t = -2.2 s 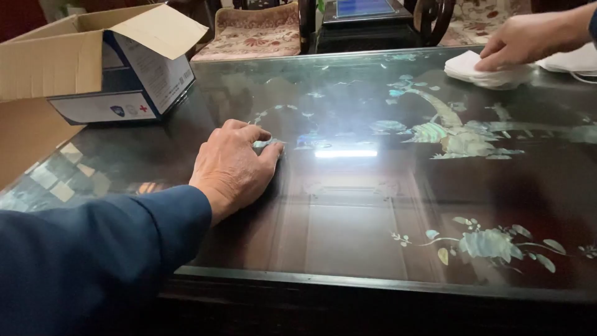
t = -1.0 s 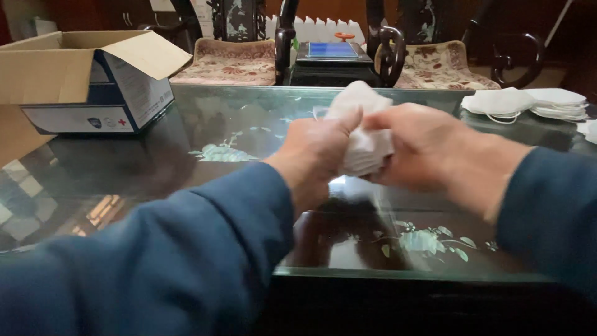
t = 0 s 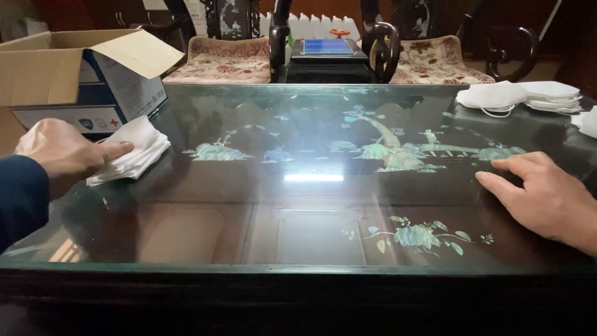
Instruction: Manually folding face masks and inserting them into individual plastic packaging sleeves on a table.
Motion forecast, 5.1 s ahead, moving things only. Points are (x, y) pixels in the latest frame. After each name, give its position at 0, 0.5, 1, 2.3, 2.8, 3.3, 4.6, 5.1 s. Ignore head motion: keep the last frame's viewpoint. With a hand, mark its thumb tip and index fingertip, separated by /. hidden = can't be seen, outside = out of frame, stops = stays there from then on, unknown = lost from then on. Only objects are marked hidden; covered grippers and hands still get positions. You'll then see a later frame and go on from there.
stack of white face masks: (132, 152) (152, 149) stops
white face mask: (131, 138) (217, 64) (375, 135) (368, 151) (365, 161) (370, 160) (365, 171) hidden
left hand: (134, 145)/(84, 173) (198, 44)/(193, 41) (362, 142)/(355, 151) (328, 121)/(353, 144) (353, 143)/(345, 150) (355, 140)/(344, 151) (377, 134)/(378, 158) (376, 145)/(368, 156)
right hand: (482, 176)/(494, 169) (507, 145)/(476, 112) (379, 145)/(381, 151) (379, 147)/(382, 150) unknown

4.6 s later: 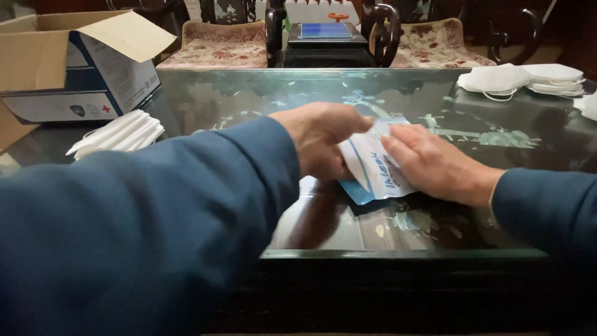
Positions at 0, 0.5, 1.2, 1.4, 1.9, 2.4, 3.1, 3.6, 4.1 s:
blue and white plastic pouch: (387, 161) (396, 161) (402, 157) (503, 149) (559, 154) (556, 151) (547, 152) stops
white face mask: hidden hidden hidden hidden hidden (120, 129) (257, 31) (357, 105) (351, 113)
left hand: (371, 119)/(372, 145) (370, 131)/(362, 143) (313, 143)/(306, 140) (308, 144)/(316, 145) (257, 117)/(257, 116) (118, 143)/(75, 160) (226, 16)/(229, 25) (328, 116)/(330, 112) (339, 128)/(341, 138)
right hand: (380, 134)/(376, 134) (386, 134)/(380, 121) (402, 149)/(403, 140) (507, 149)/(508, 160) (560, 145)/(561, 138) (558, 144)/(560, 137) (555, 147)/(574, 129) (381, 73)/(355, 108) (358, 130)/(362, 136)

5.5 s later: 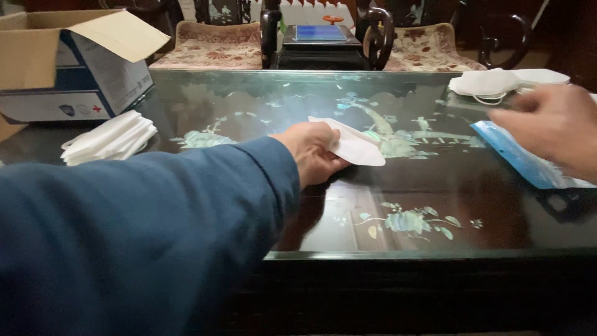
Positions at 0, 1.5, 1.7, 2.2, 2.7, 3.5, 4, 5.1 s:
blue and white plastic pouch: (532, 157) (386, 152) (395, 150) (402, 153) (402, 154) (529, 146) (528, 145) (509, 127)
white face mask: (350, 142) (349, 147) (362, 147) hidden hidden hidden hidden hidden
white face mask: hidden hidden hidden hidden hidden hidden (115, 128) (352, 115)
left hand: (336, 135)/(341, 130) (367, 119)/(356, 132) (384, 117)/(374, 140) (359, 156)/(358, 149) (363, 149)/(341, 144) (117, 134)/(74, 153) (115, 142)/(74, 133) (325, 115)/(321, 124)
right hand: (489, 116)/(502, 120) (380, 122)/(381, 130) (386, 129)/(377, 129) (387, 133)/(380, 118) (373, 146)/(366, 131) (525, 142)/(526, 148) (525, 142)/(529, 135) (459, 87)/(435, 105)

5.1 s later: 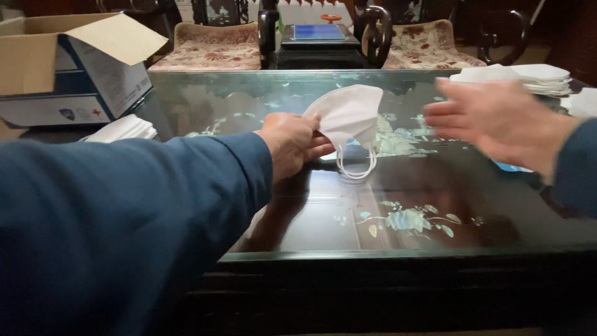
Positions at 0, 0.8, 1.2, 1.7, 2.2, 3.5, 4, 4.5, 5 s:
blue and white plastic pouch: (515, 162) (515, 162) (515, 162) (515, 162) (515, 162) (384, 146) (393, 150) (396, 150) (443, 146)
white face mask: (347, 114) (342, 113) (347, 104) (346, 134) (348, 137) (360, 148) hidden hidden hidden
left hand: (319, 114)/(316, 124) (338, 129)/(342, 139) (332, 130)/(342, 136) (330, 99)/(338, 120) (333, 128)/(339, 125) (380, 113)/(366, 136) (358, 149)/(362, 151) (363, 153)/(361, 150) (316, 144)/(314, 140)
right hand: (452, 85)/(429, 103) (342, 133)/(350, 135) (357, 128)/(356, 129) (358, 126)/(368, 125) (490, 143)/(508, 142) (380, 121)/(389, 120) (387, 125)/(394, 114) (380, 134)/(368, 118) (442, 139)/(438, 138)

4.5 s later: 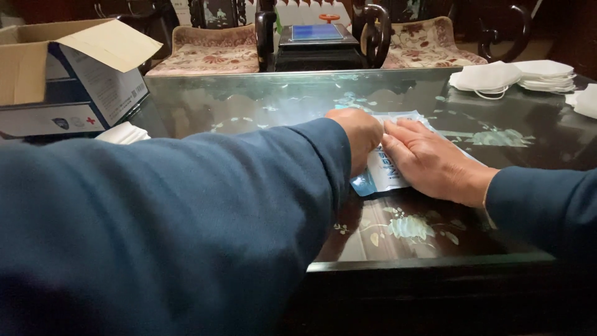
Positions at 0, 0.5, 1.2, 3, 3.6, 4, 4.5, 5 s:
blue and white plastic pouch: (396, 153) (446, 148) (547, 144) (519, 130) stops
white face mask: hidden hidden hidden (345, 121) (343, 112) (347, 125) (342, 104) (341, 134)
left hand: (363, 155)/(361, 152) (314, 148)/(313, 144) (304, 143)/(310, 138) (304, 134)/(322, 138) (317, 121)/(319, 137) (336, 128)/(337, 136) (333, 128)/(340, 130) (331, 114)/(335, 134)
right hand: (379, 136)/(367, 120) (444, 140)/(440, 139) (545, 134)/(545, 126) (533, 137)/(539, 123) (350, 119)/(349, 124) (343, 134)/(346, 133) (367, 124)/(367, 127) (353, 129)/(362, 129)

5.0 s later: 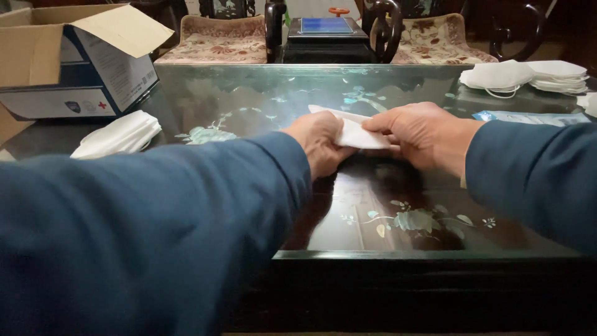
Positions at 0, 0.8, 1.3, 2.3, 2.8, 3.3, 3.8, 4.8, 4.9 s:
blue and white plastic pouch: (532, 119) (466, 136) (421, 158) (423, 158) (418, 159) (464, 146) (555, 147) stops
white face mask: (353, 129) (383, 130) (378, 141) hidden hidden hidden hidden hidden hidden
white face mask: hidden hidden hidden hidden hidden hidden hidden (100, 110) (99, 76)
left hand: (343, 108)/(346, 129) (367, 122)/(373, 117) (370, 134)/(362, 135) (372, 153)/(374, 149) (371, 154)/(368, 151) (323, 152)/(318, 143) (288, 124)/(289, 120) (96, 121)/(78, 110) (99, 83)/(88, 89)
right hand: (365, 124)/(374, 124) (468, 137)/(469, 149) (393, 131)/(392, 141) (401, 131)/(404, 115) (390, 138)/(389, 123) (473, 148)/(471, 148) (565, 138)/(565, 129) stops

